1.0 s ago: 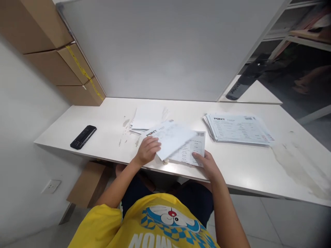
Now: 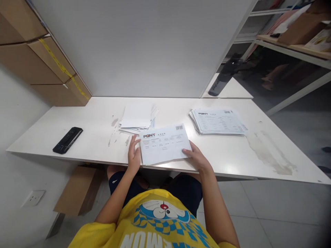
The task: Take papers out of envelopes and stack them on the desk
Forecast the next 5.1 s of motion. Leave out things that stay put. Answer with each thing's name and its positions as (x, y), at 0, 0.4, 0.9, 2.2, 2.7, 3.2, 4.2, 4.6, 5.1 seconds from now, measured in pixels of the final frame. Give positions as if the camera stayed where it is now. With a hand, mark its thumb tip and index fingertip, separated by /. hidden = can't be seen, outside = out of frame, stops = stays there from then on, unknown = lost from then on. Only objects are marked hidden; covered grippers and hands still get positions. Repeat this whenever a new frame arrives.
pale blue PONY form sheets: (164, 144) (181, 148) (203, 160) (181, 165) (201, 141) (217, 121) stops
cream stapler: (155, 158) (155, 158) (155, 158) (154, 148) (155, 146) (155, 150) stops
left hand: (139, 146)/(141, 140) (157, 162)/(146, 150) (175, 161)/(178, 153) (155, 161)/(160, 157) (151, 161)/(160, 156) (147, 146)/(151, 136) (135, 121)/(138, 120) (146, 124)/(144, 121) (148, 125)/(145, 121)
right hand: (182, 149)/(179, 140) (195, 153)/(192, 149) (212, 156)/(213, 153) (204, 168)/(197, 157) unknown

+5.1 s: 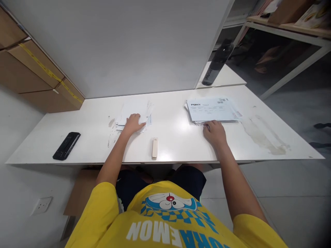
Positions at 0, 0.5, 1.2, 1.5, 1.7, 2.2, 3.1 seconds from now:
pale blue PONY form sheets: (134, 112) (133, 112) (138, 148) (134, 156) (135, 157) (139, 169) (185, 165)
left hand: (145, 123)/(141, 118) (143, 121)/(141, 120) (111, 146)/(114, 149) (120, 165)/(123, 161) (124, 167)/(127, 164) (130, 177)/(129, 170) (155, 170)/(156, 162)
right hand: (206, 126)/(203, 125) (206, 126)/(203, 125) (168, 150)/(164, 141) (155, 169)/(150, 160) (156, 169)/(150, 161) (160, 157)/(162, 143) (203, 165)/(200, 159)

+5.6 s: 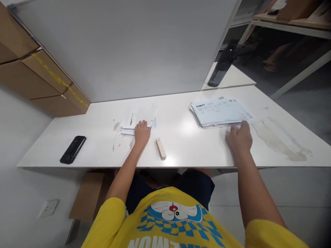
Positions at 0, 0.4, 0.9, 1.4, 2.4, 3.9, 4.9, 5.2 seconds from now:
white PONY text sheets: (140, 116) (175, 136) (187, 145) (200, 155) (199, 150) (175, 166) (192, 169) (192, 165)
left hand: (149, 128)/(148, 122) (172, 157)/(181, 152) (140, 130)/(142, 127) (157, 133)/(155, 138) (167, 154)/(162, 139) (151, 172)/(155, 170) (162, 162)/(165, 152) (160, 160)/(167, 156)

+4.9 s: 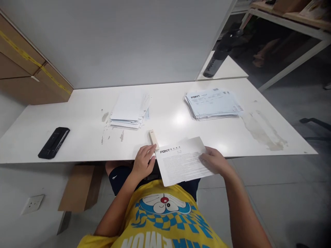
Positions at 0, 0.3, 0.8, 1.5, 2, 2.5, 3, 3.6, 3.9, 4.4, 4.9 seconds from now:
white PONY text sheets: (184, 161) (183, 158) (199, 129) (214, 101) stops
pale blue PONY table form: (128, 106) (128, 106) (128, 106) (128, 106) (124, 107) (156, 149) (177, 146) (175, 145) (175, 148) (169, 159) (191, 139)
pale PONY table sheets: hidden hidden hidden hidden hidden (127, 104) (127, 104) (128, 106) (129, 107) (140, 132) (112, 130)
left hand: (153, 155)/(157, 145) (151, 153)/(158, 149) (144, 155)/(156, 146) (126, 143)/(126, 136) (136, 118)/(135, 114) (138, 135)/(140, 137) (135, 114)/(131, 106) (136, 122)/(134, 114) (133, 118)/(136, 121) (115, 133)/(120, 133) (98, 149)/(101, 148)

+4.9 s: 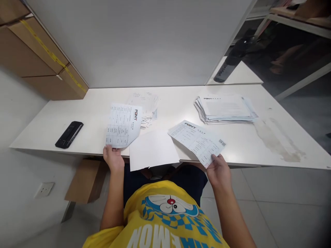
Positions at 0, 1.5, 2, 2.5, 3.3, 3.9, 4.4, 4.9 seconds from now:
pale blue PONY table form: (198, 141) (201, 149) (204, 153) (206, 154) hidden hidden (192, 155) (190, 164)
pale PONY table sheets: (124, 125) hidden (227, 107) (227, 107) (227, 107) (227, 107) hidden hidden
white handwritten sheets: (143, 103) (143, 103) (144, 105) (139, 113) (202, 164) (202, 155) (231, 99) (225, 108)
right hand: (212, 154)/(211, 149) (224, 156)/(222, 151) (225, 160)/(225, 154) (222, 160)/(223, 155) unknown

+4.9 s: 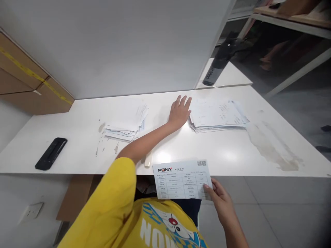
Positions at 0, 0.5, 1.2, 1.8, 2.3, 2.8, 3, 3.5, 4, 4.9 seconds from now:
pale blue PONY table form: (183, 180) (188, 158) (188, 156) (190, 156) (190, 156) (184, 156) (184, 156) (184, 156) (184, 156) (178, 189)
plain white sheet: (124, 118) (122, 125) (114, 149) (119, 156) (115, 156) (100, 191) (98, 216) (179, 145) (218, 117) (218, 117)
left hand: (189, 112)/(190, 101) (137, 138)/(140, 132) (98, 156)/(99, 157) (129, 176)/(133, 170) (101, 169)/(108, 168) (80, 192)/(95, 184) (69, 225)/(99, 195) (138, 165)/(142, 167) (149, 161)/(152, 148) (154, 158)/(156, 147)
right hand: (205, 185)/(204, 178) (206, 161)/(206, 157) (206, 160)/(206, 155) (208, 161)/(208, 156) (208, 161)/(208, 156) (178, 175)/(176, 167) (142, 214)/(134, 204) (198, 147)/(199, 133) (221, 131)/(232, 120) (190, 205)/(179, 196)

